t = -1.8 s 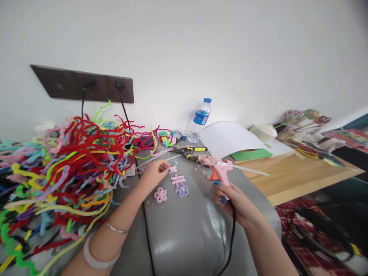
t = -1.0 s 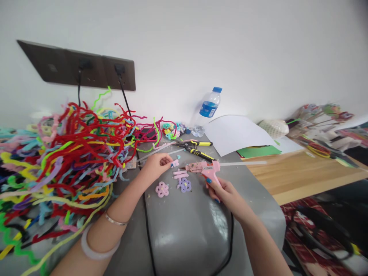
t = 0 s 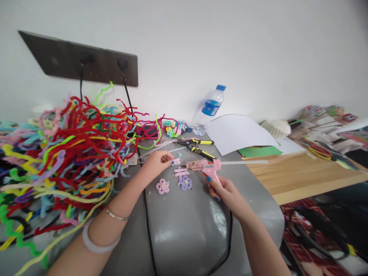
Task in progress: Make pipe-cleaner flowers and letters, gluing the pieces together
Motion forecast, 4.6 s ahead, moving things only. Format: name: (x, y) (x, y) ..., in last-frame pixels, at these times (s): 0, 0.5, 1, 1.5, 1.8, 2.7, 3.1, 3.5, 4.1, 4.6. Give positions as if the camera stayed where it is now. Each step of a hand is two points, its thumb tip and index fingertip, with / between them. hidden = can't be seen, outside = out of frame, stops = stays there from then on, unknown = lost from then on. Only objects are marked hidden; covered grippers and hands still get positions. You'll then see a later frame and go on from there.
pink hot glue gun: (210, 168) (213, 168) (237, 173) (250, 177) (254, 179) (254, 181) (249, 179) stops
right hand: (207, 176)/(216, 194) (211, 176)/(212, 189) (237, 180)/(238, 201) (250, 182)/(241, 195) (254, 181)/(244, 191) (253, 182)/(245, 194) (248, 179)/(241, 191) unknown

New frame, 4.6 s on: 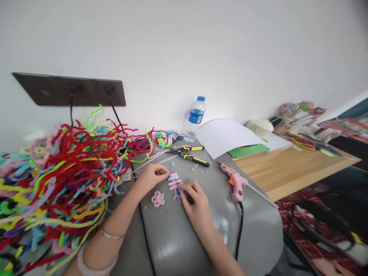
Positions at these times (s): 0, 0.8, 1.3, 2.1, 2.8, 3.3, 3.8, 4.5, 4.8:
right hand: (183, 190)/(177, 187) (182, 190)/(175, 184) (186, 189)/(184, 181) (187, 193)/(182, 194) (188, 192)/(184, 194) (190, 192)/(185, 195) (171, 159)/(165, 159) (149, 151)/(146, 151) (158, 151)/(154, 151)

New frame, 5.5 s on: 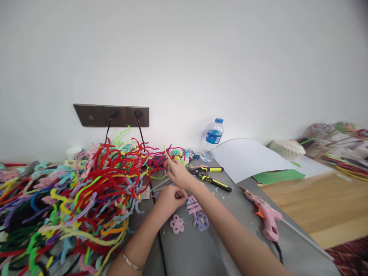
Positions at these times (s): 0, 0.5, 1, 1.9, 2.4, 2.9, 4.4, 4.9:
right hand: (169, 172)/(164, 169) (172, 169)/(164, 165) (170, 168)/(163, 164) (172, 163)/(162, 160) (208, 199)/(204, 198) (200, 215)/(202, 216) (209, 215)/(205, 214) (210, 216)/(205, 214)

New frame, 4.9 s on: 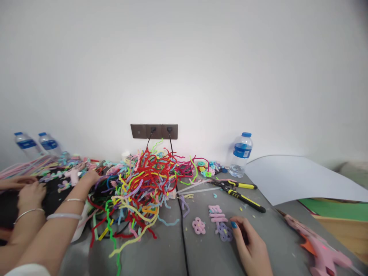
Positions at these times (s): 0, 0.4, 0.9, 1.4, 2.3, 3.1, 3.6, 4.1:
smartphone in cream patterned case: hidden hidden (77, 148) (188, 196) (215, 206) (191, 187) (192, 189) (190, 191)
right hand: (233, 225)/(230, 224) (233, 224)/(229, 223) (235, 224)/(232, 223) (212, 217)/(199, 193) (229, 194)/(212, 192) (251, 210)/(240, 207) stops

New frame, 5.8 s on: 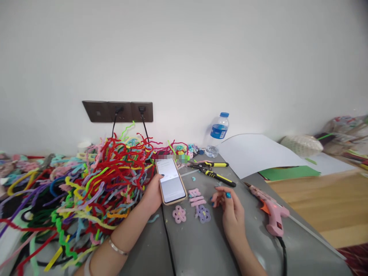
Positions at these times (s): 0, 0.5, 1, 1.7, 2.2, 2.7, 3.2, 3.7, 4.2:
left hand: (166, 176)/(171, 172) (162, 172)/(169, 170) (159, 169)/(168, 168) (167, 175)/(166, 170) (159, 172)/(167, 169) stops

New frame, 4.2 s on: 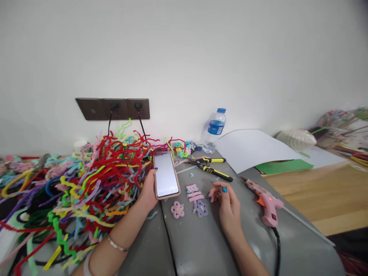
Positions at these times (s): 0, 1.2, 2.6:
smartphone in cream patterned case: (166, 174) (166, 173) (162, 166)
left hand: (159, 170)/(166, 166) (159, 170)/(166, 165) (156, 169)/(158, 162)

